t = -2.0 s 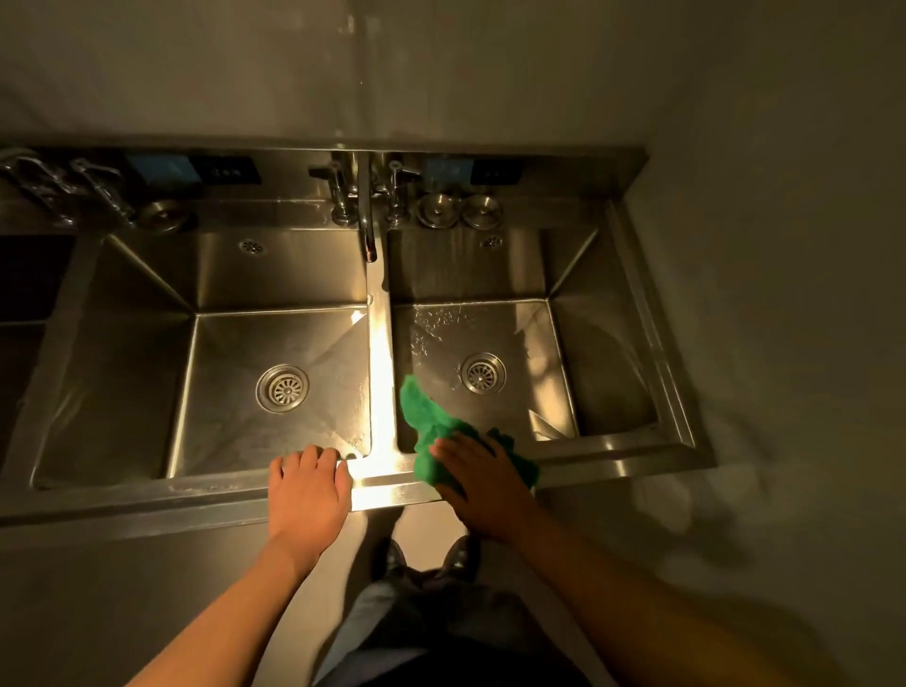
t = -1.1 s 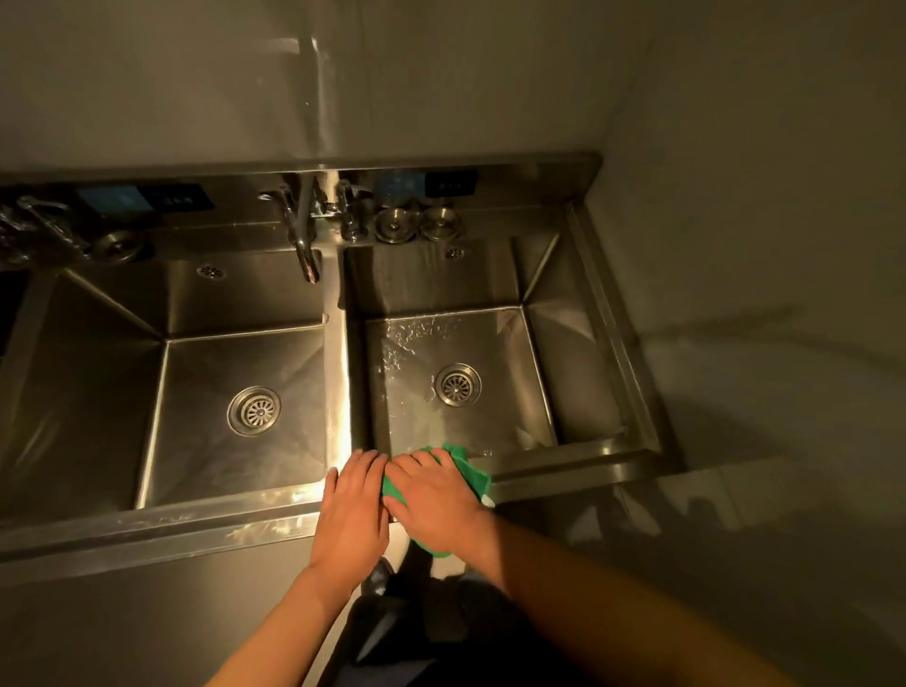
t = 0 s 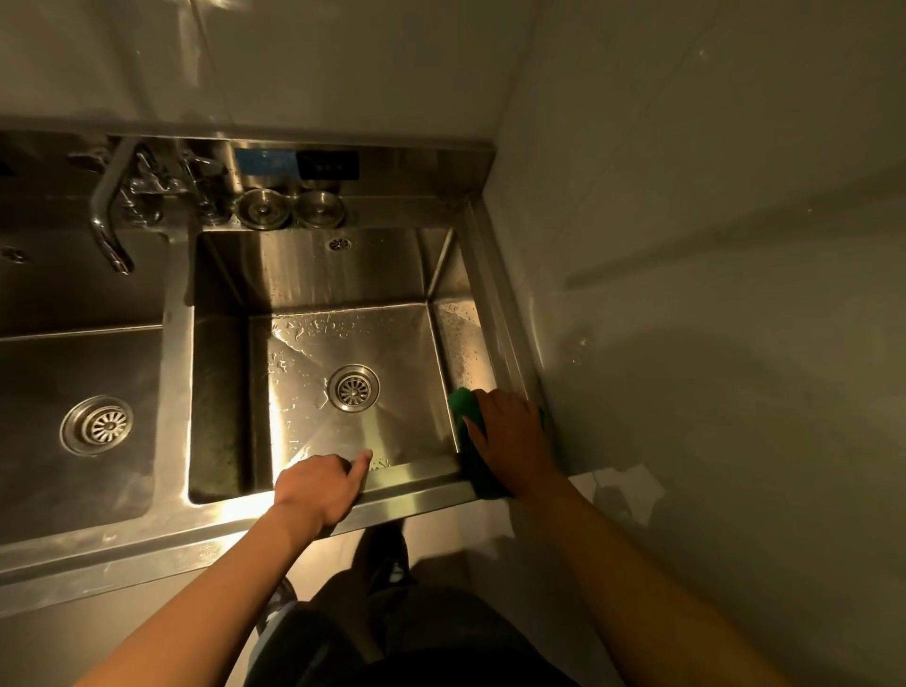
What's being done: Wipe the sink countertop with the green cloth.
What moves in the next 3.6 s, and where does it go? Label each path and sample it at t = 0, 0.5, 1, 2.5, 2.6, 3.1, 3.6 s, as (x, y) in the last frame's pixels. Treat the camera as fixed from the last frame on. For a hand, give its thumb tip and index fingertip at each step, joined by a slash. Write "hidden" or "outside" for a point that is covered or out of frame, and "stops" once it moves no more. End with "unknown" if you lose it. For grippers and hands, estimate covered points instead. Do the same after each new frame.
green cloth: (484, 436) (498, 394) (473, 298) (399, 210) (397, 212) (393, 233) (396, 303)
left hand: (370, 452)/(343, 494) (370, 451)/(346, 488) (374, 444)/(355, 468) (268, 380)/(246, 380) (268, 381)/(247, 381) (273, 373)/(250, 376) (270, 372)/(249, 378)
right hand: (467, 417)/(476, 395) (481, 418)/(509, 371) (463, 319)/(483, 283) (400, 211)/(408, 195) (396, 213)/(407, 197) (400, 245)/(399, 218) (408, 295)/(411, 277)

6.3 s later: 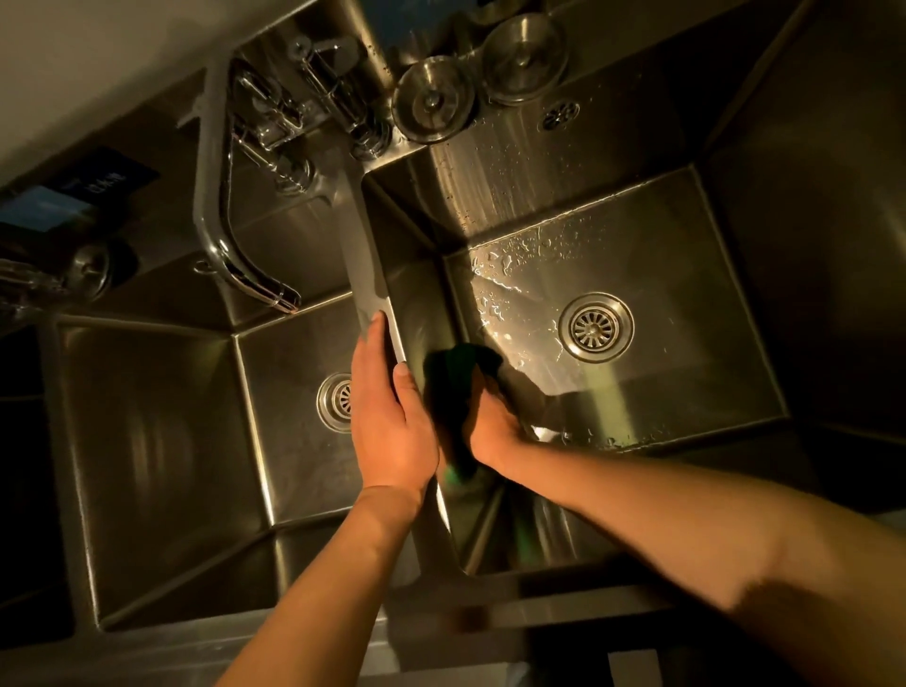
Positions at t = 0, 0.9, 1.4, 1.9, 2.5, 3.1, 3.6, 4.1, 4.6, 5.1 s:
green cloth: (459, 394) (557, 525) (546, 514) (523, 486) (544, 494) (541, 485) (611, 452) (712, 437) (733, 460) (820, 368)
left hand: (395, 365)/(375, 319) (470, 489)/(464, 436) (486, 510)/(466, 456) (482, 507)/(464, 454) (480, 501)/(476, 470) (480, 504)/(475, 477) (482, 508)/(473, 490) (527, 496)/(508, 502) (745, 472)/(705, 481) (787, 481)/(727, 496)
right hand: (475, 416)/(481, 381) (547, 527)/(544, 527) (539, 521)/(531, 495) (544, 499)/(547, 496) (556, 505)/(539, 478) (552, 500)/(541, 475) (625, 464)/(625, 446) (732, 446)/(732, 432) (756, 480)/(729, 467) (837, 419)/(808, 396)

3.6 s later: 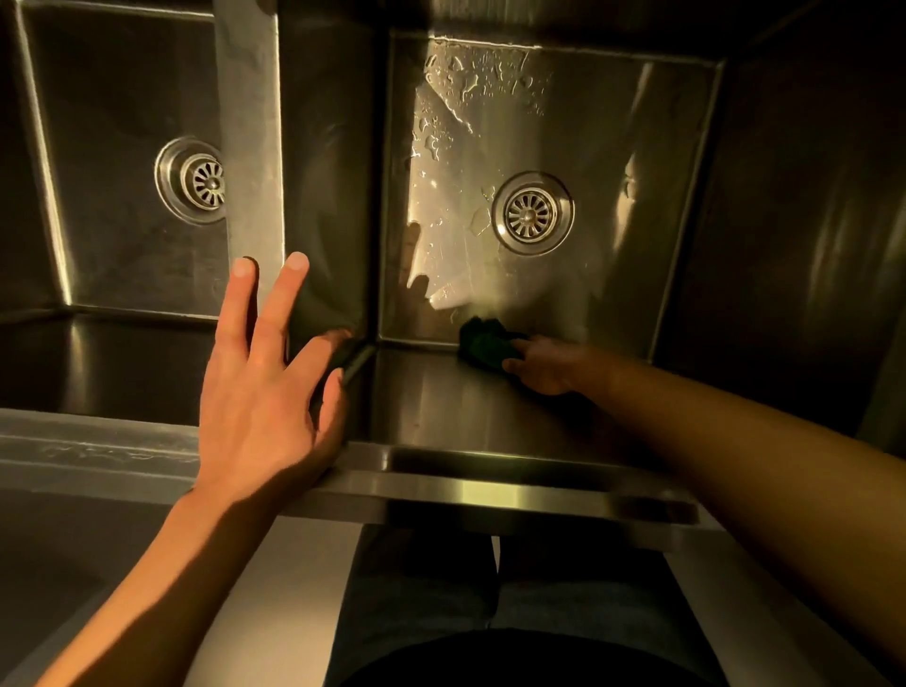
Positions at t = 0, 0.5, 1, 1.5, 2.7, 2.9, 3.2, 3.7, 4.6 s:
green cloth: (493, 346) (586, 362) (601, 391) (710, 334) (706, 323) (720, 243) (797, 43) (816, 142) outside
left hand: (337, 368)/(334, 344) (394, 371)/(371, 369) (612, 409)/(570, 402) (643, 426)/(580, 419) (642, 425)/(609, 387) (638, 423)/(594, 389) (635, 423)/(584, 416) (586, 377)/(571, 361) (405, 275)/(365, 279)
right hand: (501, 361)/(507, 344) (600, 375)/(603, 363) (613, 414)/(594, 395) (696, 382)/(683, 354) (693, 370)/(684, 320) (710, 280)/(696, 242) (777, 121)/(780, 62) (769, 191)/(746, 146) outside

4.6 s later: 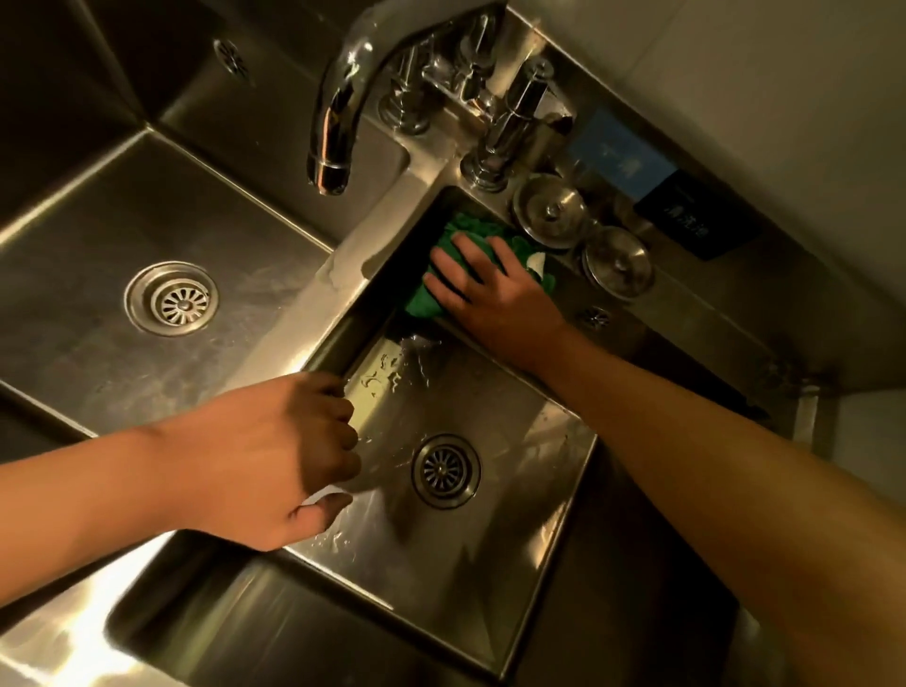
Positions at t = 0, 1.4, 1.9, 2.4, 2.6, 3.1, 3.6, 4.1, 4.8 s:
green cloth: (473, 263) (529, 329) (572, 364) (618, 401) (500, 360) (416, 362) (390, 390) (352, 510) (386, 386)
right hand: (452, 297)/(441, 263) (540, 362)/(507, 340) unknown

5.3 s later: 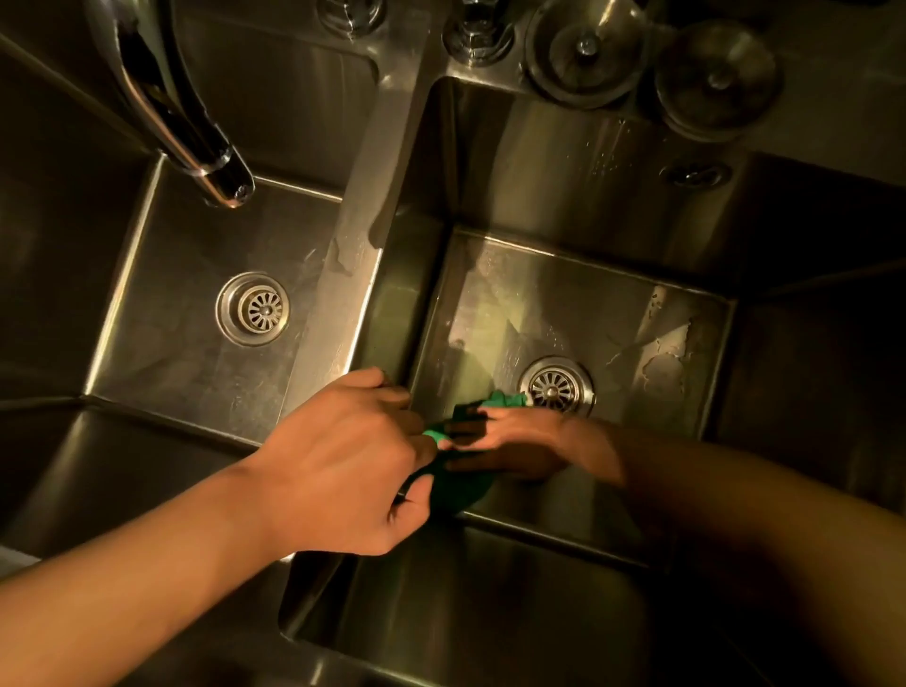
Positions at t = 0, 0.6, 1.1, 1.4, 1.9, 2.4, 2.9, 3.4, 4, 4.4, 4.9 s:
green cloth: (464, 450) (498, 301) (467, 468) (472, 469) (553, 462) (552, 459) (482, 456) (603, 445) (648, 340) (543, 309) (499, 440)
left hand: (427, 479)/(398, 477) (426, 475)/(394, 474) (429, 472)/(401, 473) (433, 475)/(402, 472) (517, 646)/(489, 610) (554, 663)/(493, 614) (548, 644)/(480, 615) (547, 640)/(478, 629) (560, 656)/(490, 634) (555, 650)/(489, 635) (544, 635)/(478, 631)
right hand: (491, 454)/(452, 453) (480, 324)/(488, 272) (475, 507)/(447, 462) (482, 500)/(447, 464) (581, 514)/(550, 464) (564, 520)/(541, 459) (497, 506)/(470, 463) (596, 493)/(595, 440) (626, 353)/(661, 324) (520, 342)/(533, 297) (515, 484)/(486, 445)

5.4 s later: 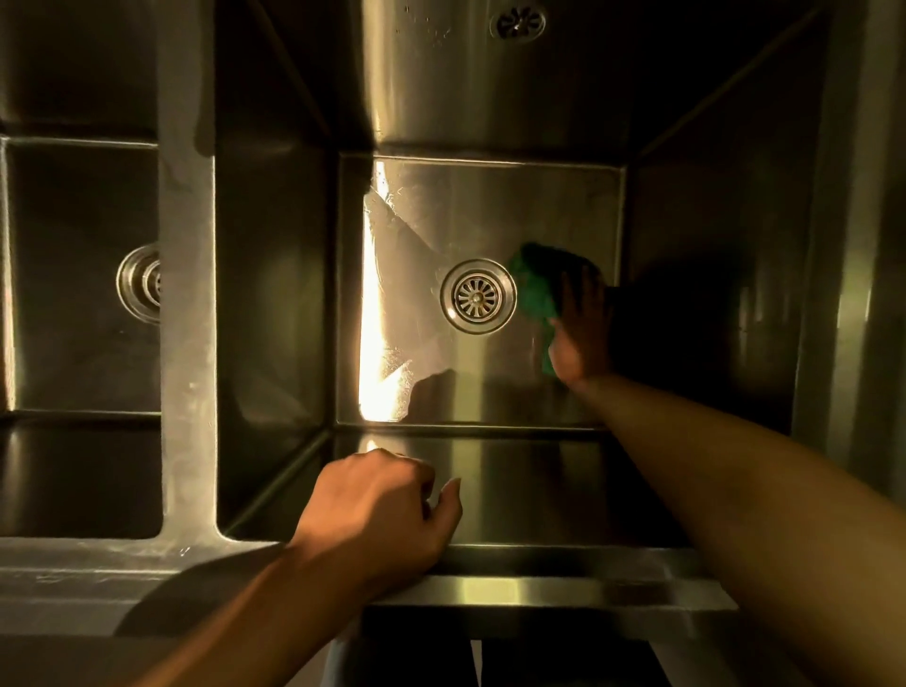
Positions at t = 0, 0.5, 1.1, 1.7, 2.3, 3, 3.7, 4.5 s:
green cloth: (555, 295) (558, 198) (392, 237) (460, 383) (547, 212) (532, 254) (421, 220) (546, 322)
left hand: (470, 476)/(423, 496) (471, 481)/(420, 504) (461, 487)/(412, 518) (464, 483)/(415, 497) (466, 476)/(419, 497) (471, 486)/(425, 506) (471, 485)/(424, 500) (473, 491)/(430, 506)
right hand: (550, 329)/(569, 279) (542, 208)/(571, 176) (374, 280)/(358, 235) (499, 407)/(457, 389) (560, 228)/(555, 178) (511, 251)/(550, 211) (375, 249)/(403, 196) (528, 348)/(530, 296)

